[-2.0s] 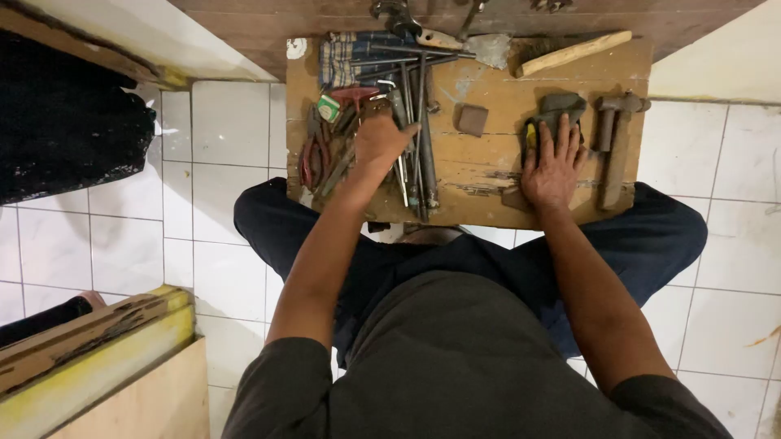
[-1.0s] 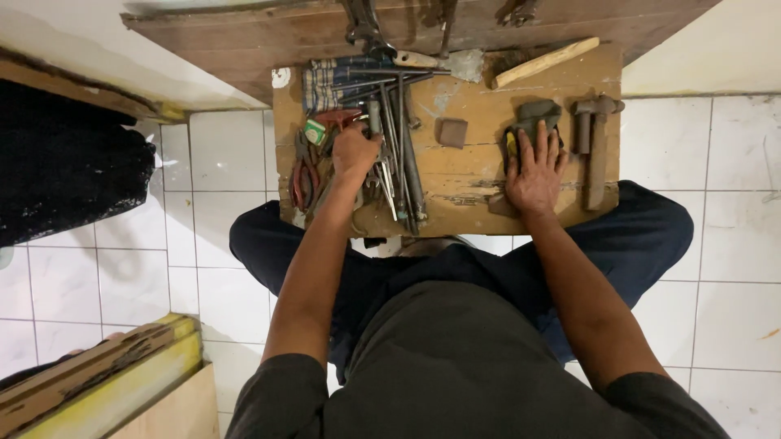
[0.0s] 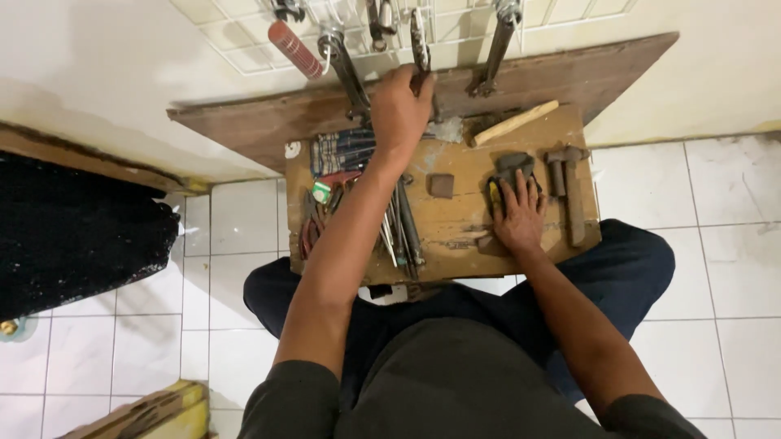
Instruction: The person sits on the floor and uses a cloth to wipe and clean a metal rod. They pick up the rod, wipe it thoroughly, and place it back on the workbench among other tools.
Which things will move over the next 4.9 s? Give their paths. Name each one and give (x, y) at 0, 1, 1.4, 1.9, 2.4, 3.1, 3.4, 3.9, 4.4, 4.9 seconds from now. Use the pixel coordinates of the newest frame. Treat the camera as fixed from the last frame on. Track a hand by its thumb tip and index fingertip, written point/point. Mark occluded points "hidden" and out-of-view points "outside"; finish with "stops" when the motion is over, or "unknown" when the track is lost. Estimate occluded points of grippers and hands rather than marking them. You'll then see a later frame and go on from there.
silver ring wrench: (421, 59) (433, 104) (436, 95) (431, 81) (408, 73) (349, 74) (345, 55) outside (358, 27) hidden
left hand: (432, 79)/(417, 77) (393, 68)/(387, 72) (394, 78)/(388, 62) (326, 1)/outside outside outside outside outside outside (354, 93)/(352, 76)
right hand: (496, 209)/(503, 180) (435, 117)/(425, 140) (423, 99)/(407, 113) (418, 86)/(397, 89) (388, 89)/(360, 86) (322, 87)/(298, 80) (332, 77)/(315, 82) (325, 60)/(326, 21) (463, 172)/(470, 165) (480, 210)/(481, 184)

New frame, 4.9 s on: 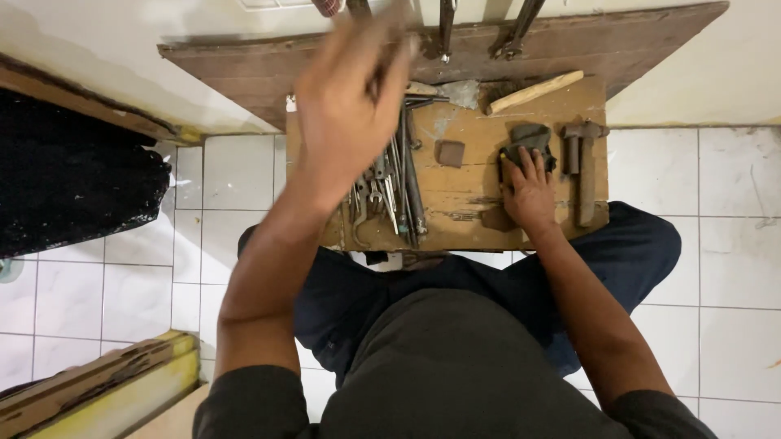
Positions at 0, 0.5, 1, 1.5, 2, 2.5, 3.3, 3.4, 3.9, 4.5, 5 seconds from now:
left hand: (405, 40)/(407, 17) (375, 166)/(363, 163) (376, 158)/(372, 155) (354, 169)/(346, 164) (377, 211)/(365, 204) (377, 203)/(361, 205) (373, 208)/(370, 209) (377, 204)/(372, 206) (369, 196)/(370, 201) (360, 204)/(361, 205) (378, 201)/(365, 197)
right hand: (502, 187)/(506, 160) (504, 184)/(505, 160) (503, 185)/(504, 162) (503, 186)/(505, 163) (504, 184)/(505, 162) (504, 186)/(506, 163) (503, 186)/(505, 164) (503, 188)/(505, 164) (505, 185)/(506, 163) (519, 182)/(524, 155) (516, 180)/(523, 160)

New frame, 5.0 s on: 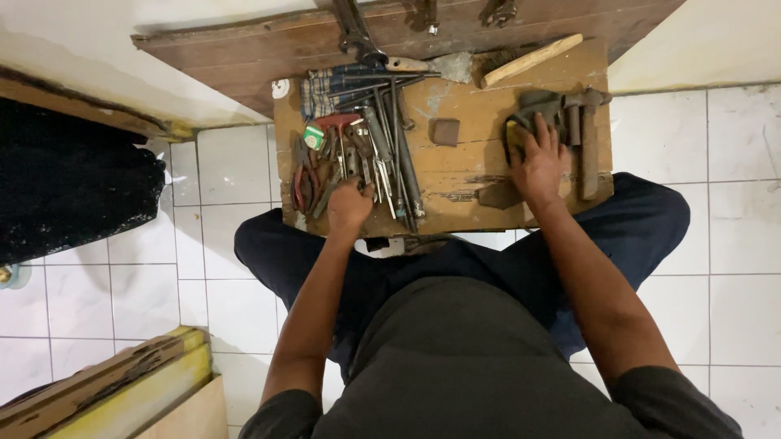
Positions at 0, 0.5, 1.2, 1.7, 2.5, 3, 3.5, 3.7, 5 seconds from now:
grey metal rod: (409, 174) (409, 174) (409, 174) (409, 174) (404, 166) (404, 171) (396, 184) (380, 187) (393, 194)
green and yellow cloth: (533, 118) (519, 120) (454, 142) (436, 158) stops
left hand: (371, 186)/(358, 184) (397, 194)/(378, 192) (397, 187)/(384, 182) (398, 186)/(384, 182) (396, 183)/(385, 182) (393, 181)/(382, 180) (415, 193)/(406, 200) (389, 210)/(385, 203) (393, 229)/(390, 218)
right hand: (511, 152)/(518, 130) (513, 141)/(513, 121) (457, 159)/(453, 137) (413, 201)/(428, 188) (404, 202)/(424, 192) (412, 209)/(416, 211) (404, 233)/(410, 229) (478, 203)/(488, 191) (486, 187)/(492, 179)

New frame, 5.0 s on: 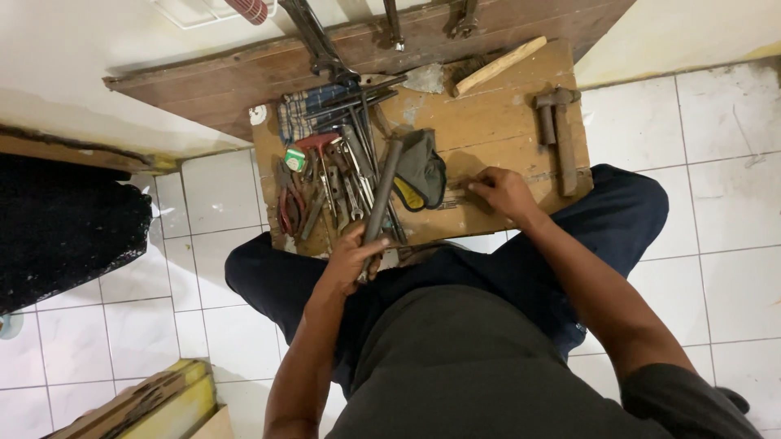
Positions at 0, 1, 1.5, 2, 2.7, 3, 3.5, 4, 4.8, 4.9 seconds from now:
grey metal rod: (379, 207) (368, 204) (363, 206) (402, 209) (408, 197) (413, 203) (430, 207) (437, 197) (418, 192) (407, 191)
green and yellow cloth: (419, 169) (433, 183) (414, 203) (388, 227) stops
tapered dark brown sandpaper piece: (481, 195) hidden hidden hidden (471, 181) stops
left hand: (384, 242)/(380, 231) (378, 235)/(374, 223) (372, 235)/(370, 226) (401, 244)/(400, 234) (408, 238)/(401, 230) (409, 247)/(401, 227) (426, 250)/(426, 225) (438, 236)/(438, 222) (417, 232)/(422, 213) (404, 234)/(410, 218)
right hand: (472, 191)/(477, 182) (454, 188)/(455, 170) (433, 183)/(440, 164) (434, 159)/(445, 140) (419, 223)/(390, 209) (425, 204)/(400, 182) (452, 196)/(435, 175) (451, 206)/(438, 179) (438, 197)/(417, 162) (426, 198)/(405, 163)

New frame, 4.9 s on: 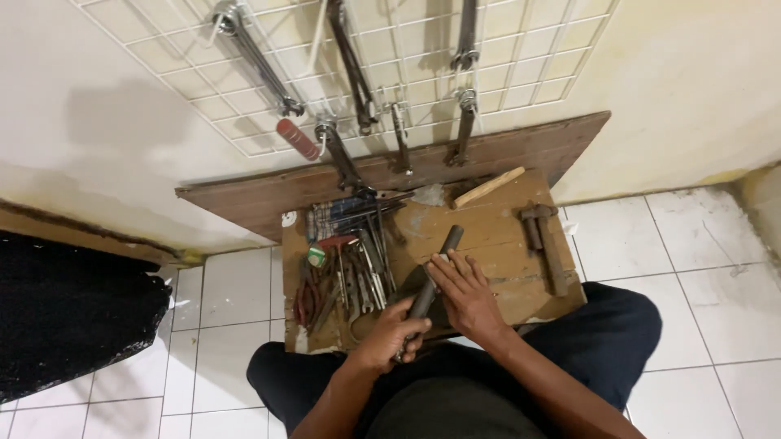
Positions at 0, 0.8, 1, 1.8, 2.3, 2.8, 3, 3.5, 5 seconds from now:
grey metal rod: (430, 287) (397, 280) (388, 277) (400, 274) (401, 268) (401, 274) (401, 271) (402, 277) (403, 278)
left hand: (426, 324)/(430, 310) (398, 309)/(399, 304) (395, 309)/(392, 300) (400, 317)/(401, 303) (404, 316)/(403, 296) (400, 317)/(403, 294) (399, 314)/(403, 292) (400, 317)/(403, 292) (403, 327)/(402, 296)
right hand: (444, 294)/(429, 264) (406, 303)/(389, 272) (399, 291)/(374, 269) (413, 280)/(383, 260) (410, 301)/(381, 286) (429, 243)/(404, 228) (415, 284)/(383, 276) (421, 274)/(391, 263) (423, 242)/(405, 221)

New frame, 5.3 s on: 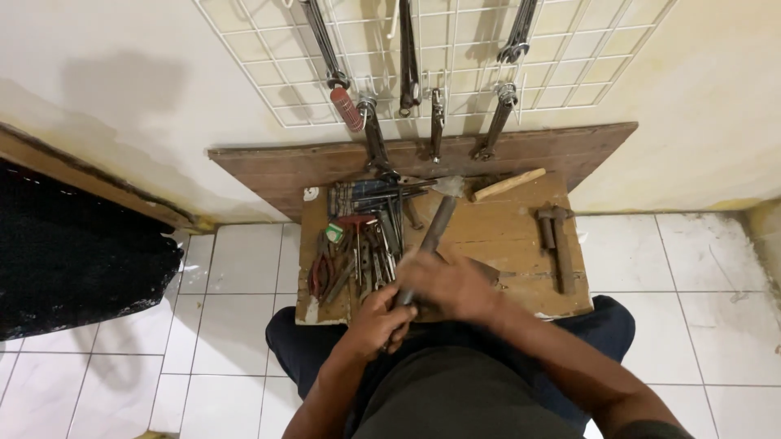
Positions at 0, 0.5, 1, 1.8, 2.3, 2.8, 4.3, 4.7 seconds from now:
grey metal rod: (420, 265) (419, 259) (414, 246) (417, 254) (419, 256) (415, 260) (419, 251) (410, 259)
left hand: (411, 313)/(412, 290) (414, 303)/(415, 274) (416, 283)/(416, 267) (410, 298)/(411, 284) (412, 299)/(411, 279) (411, 300)/(412, 282) (412, 303)/(410, 286) (408, 295)/(410, 289)
right hand: (410, 301)/(395, 279) (453, 213)/(433, 197) (427, 254)/(400, 243) (425, 278)/(400, 265) (467, 212)/(443, 194) (432, 257)/(418, 234) (431, 286)/(405, 262) (487, 212)/(485, 210)

